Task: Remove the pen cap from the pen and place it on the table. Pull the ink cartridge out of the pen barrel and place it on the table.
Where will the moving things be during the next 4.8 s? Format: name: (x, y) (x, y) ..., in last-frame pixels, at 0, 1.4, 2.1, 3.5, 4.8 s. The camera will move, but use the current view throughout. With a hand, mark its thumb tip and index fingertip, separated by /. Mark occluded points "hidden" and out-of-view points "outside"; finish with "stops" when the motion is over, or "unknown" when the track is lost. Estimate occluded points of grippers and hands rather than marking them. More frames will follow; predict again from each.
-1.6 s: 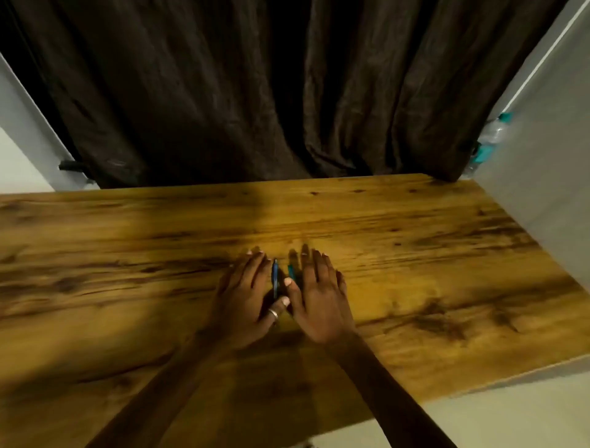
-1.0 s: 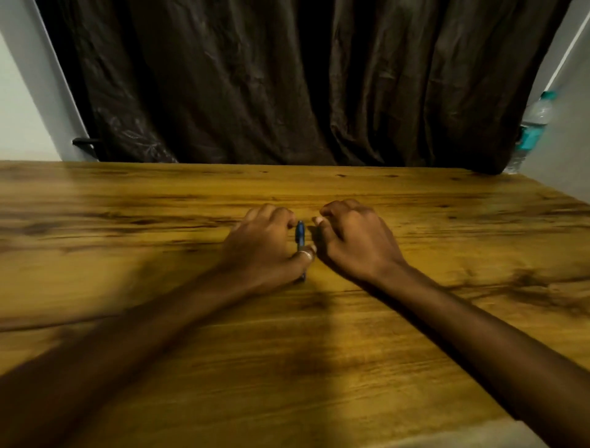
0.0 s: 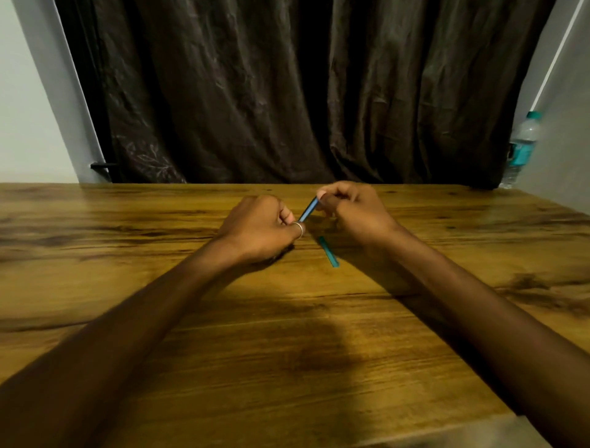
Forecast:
blue mechanical pencil: (301, 220) (284, 225) (283, 221) (279, 213) (291, 212)
small clear pencil cap: (319, 197) (319, 207) (306, 241) stops
small white eraser: hidden (304, 188) (300, 191) (296, 198) (324, 266)
left hand: (300, 225)/(295, 236) (297, 204)/(303, 203) (291, 203)/(296, 200) (285, 203)/(290, 197) (293, 211)/(300, 204)
right hand: (320, 192)/(314, 195) (326, 206)/(319, 205) (306, 242)/(305, 244) (323, 217)/(318, 221) (314, 213)/(305, 205)

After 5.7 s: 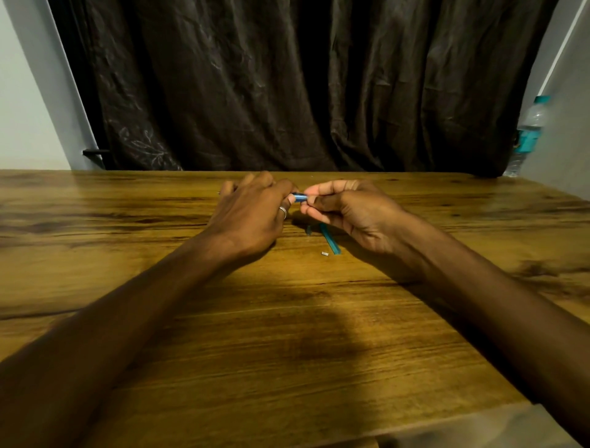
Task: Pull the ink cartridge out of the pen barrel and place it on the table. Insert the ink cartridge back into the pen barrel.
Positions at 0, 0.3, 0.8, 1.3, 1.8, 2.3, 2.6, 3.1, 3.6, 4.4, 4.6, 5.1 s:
blue mechanical pencil: (289, 198) (288, 198) (286, 201) (280, 205) (279, 197) (279, 199) (269, 186) (244, 198) (241, 199) (241, 201) (238, 198) (227, 181)
green lead refill case: (330, 239) (330, 239) (330, 239) (331, 243) (349, 235) (310, 201) (283, 181) (257, 209) (252, 211) (253, 212) (256, 209) (253, 181)
small green case cap: (323, 227) (323, 227) hidden hidden hidden (323, 178) (294, 172) (274, 195) (287, 183) (284, 229) stops
left hand: (291, 194)/(298, 186) (289, 194)/(295, 187) (290, 198)/(293, 192) (284, 204)/(284, 200) (291, 200)/(288, 196) (313, 193)/(309, 201) (293, 183)/(296, 184) (270, 204)/(271, 204) (266, 204)/(267, 204) (267, 207)/(266, 208) (267, 203)/(271, 204) (259, 177)/(256, 164)
right hand: (315, 205)/(306, 195) (322, 206)/(316, 204) (317, 220)/(320, 224) (318, 227)/(321, 227) (320, 217)/(329, 221) (321, 176)/(318, 182) (296, 174)/(290, 173) (280, 197)/(273, 191) (294, 187)/(287, 180) (287, 207)/(281, 194) (280, 202)/(273, 194) (279, 201)/(272, 192)

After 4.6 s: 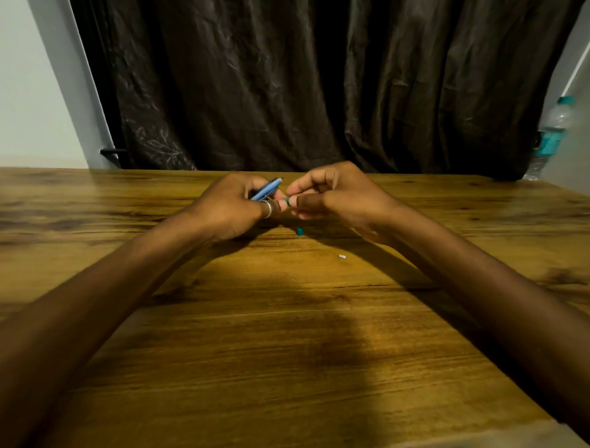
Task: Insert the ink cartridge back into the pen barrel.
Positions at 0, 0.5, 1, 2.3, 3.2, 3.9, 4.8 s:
blue mechanical pencil: (254, 199) (244, 182) (244, 181) (253, 212) (254, 217) (262, 209) (250, 220)
green lead refill case: (274, 210) (271, 182) (271, 183) (268, 222) (271, 240) stops
thin pencil lead: hidden hidden hidden hidden (314, 195) (346, 186) (308, 182)
left hand: (284, 205)/(288, 206) (276, 178)/(273, 164) (274, 176)/(268, 152) (279, 216)/(272, 226) (288, 231)/(285, 225) (277, 191)/(298, 184) (276, 198)/(295, 194)
right hand: (296, 203)/(290, 195) (296, 202)/(289, 193) (292, 206)/(288, 194) (331, 189)/(326, 187) (332, 185)/(328, 180) (336, 169)/(338, 155) (325, 173)/(328, 158)

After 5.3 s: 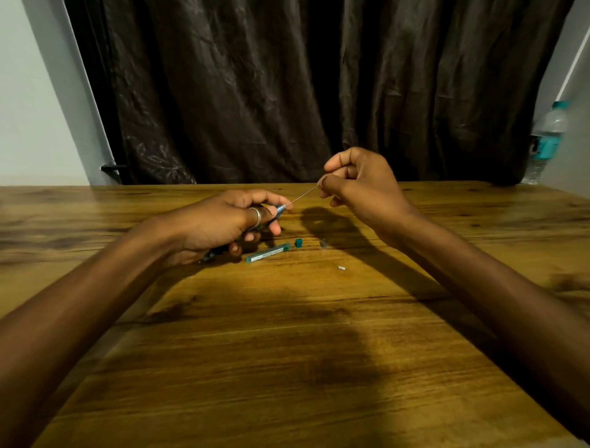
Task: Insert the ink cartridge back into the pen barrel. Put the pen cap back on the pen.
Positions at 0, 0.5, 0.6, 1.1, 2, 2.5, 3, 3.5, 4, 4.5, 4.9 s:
blue mechanical pencil: (246, 233) (246, 234) (247, 234) (253, 233) (251, 230) (253, 225) (248, 211) (250, 212) (257, 216) (266, 234) (264, 229)
green lead refill case: (268, 253) (268, 253) (268, 253) (268, 253) (268, 253) (274, 243) (270, 225) (273, 230) (288, 224) (285, 240) (286, 244)
small green case cap: (299, 243) (299, 243) (299, 243) (299, 243) (298, 243) (295, 229) (294, 207) (295, 220) (298, 228) (301, 235) (302, 241)
thin pencil lead: (305, 194) (303, 194) (301, 196) (293, 201) hidden hidden hidden hidden hidden hidden hidden
left hand: (273, 210)/(294, 205) (275, 211)/(295, 206) (276, 211)/(295, 207) (279, 208)/(296, 204) (286, 241)/(279, 232) (282, 235)/(280, 220) (280, 223)/(276, 204) (282, 229)/(277, 208) (288, 233)/(286, 212) (292, 245)/(288, 236) (299, 243)/(288, 235)
right hand: (322, 182)/(325, 167) (318, 183)/(322, 170) (314, 187)/(318, 173) (297, 200)/(302, 187) (300, 231)/(290, 227) (299, 227)/(292, 226) (298, 213)/(294, 202) (297, 223)/(293, 213) (303, 222)/(299, 210) (306, 214)/(314, 208) (320, 232)/(322, 227)

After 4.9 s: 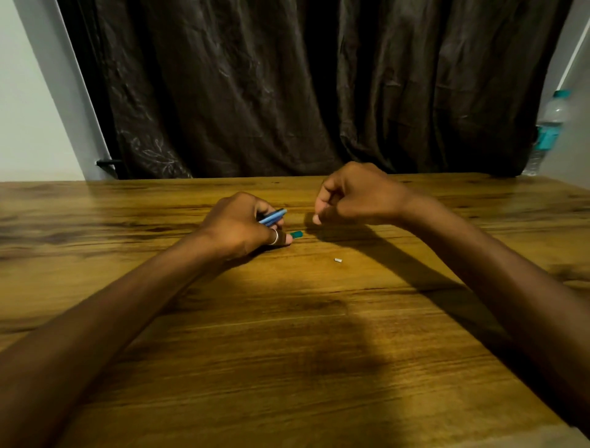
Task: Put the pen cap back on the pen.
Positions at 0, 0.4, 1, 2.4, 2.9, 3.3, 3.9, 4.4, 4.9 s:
blue mechanical pencil: (261, 223) (268, 211) (276, 210) (278, 216) (275, 216) (275, 211) (276, 214) (272, 214) (275, 210)
small clear pencil cap: hidden hidden (321, 236) (321, 236) (321, 236) (321, 236) (321, 236) (317, 235) (306, 189)
small white eraser: (337, 260) (335, 259) (314, 188) (308, 197) (305, 197) (302, 191) (304, 197) (297, 200) (301, 192)
left hand: (296, 236)/(285, 228) (295, 206)/(293, 215) (292, 207)/(299, 197) (295, 213)/(302, 203) (293, 212)/(299, 204) (294, 207)/(300, 199) (292, 211)/(298, 204) (288, 211)/(294, 204) (290, 207)/(298, 200)
right hand: (317, 225)/(319, 220) (338, 260)/(329, 254) (320, 192)/(313, 188) (315, 201)/(307, 189) (310, 197)/(305, 186) (310, 193)/(305, 178) (312, 204)/(308, 190) (319, 237)/(311, 232) (311, 193)/(306, 181)

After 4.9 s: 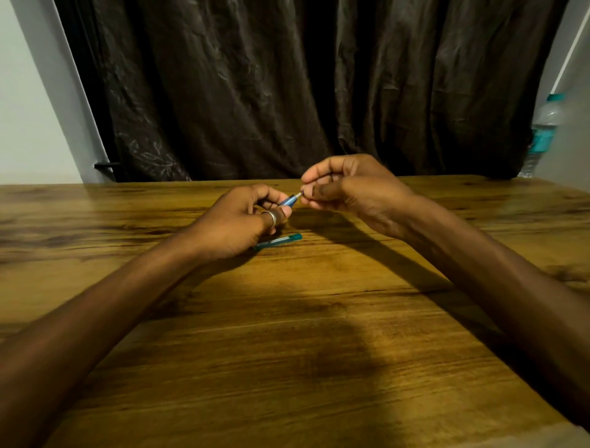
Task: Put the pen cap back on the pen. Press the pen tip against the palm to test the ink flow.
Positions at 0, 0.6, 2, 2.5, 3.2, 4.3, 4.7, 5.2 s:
blue mechanical pencil: (275, 212) (274, 211) (309, 211) (333, 206) (336, 204) (337, 206) (337, 206) (344, 199)
left hand: (290, 209)/(297, 202) (292, 208)/(300, 202) (311, 219)/(319, 231) (293, 180)/(332, 245) (296, 182)/(335, 242) (302, 188)/(337, 242) (313, 206)/(340, 242) (319, 249)/(342, 243)
right hand: (310, 195)/(305, 183) (306, 197)/(300, 184) (327, 153)/(302, 176) (344, 148)/(340, 172) (346, 147)/(343, 170) (346, 149)/(339, 170) (344, 151)/(341, 170) (351, 143)/(347, 163)

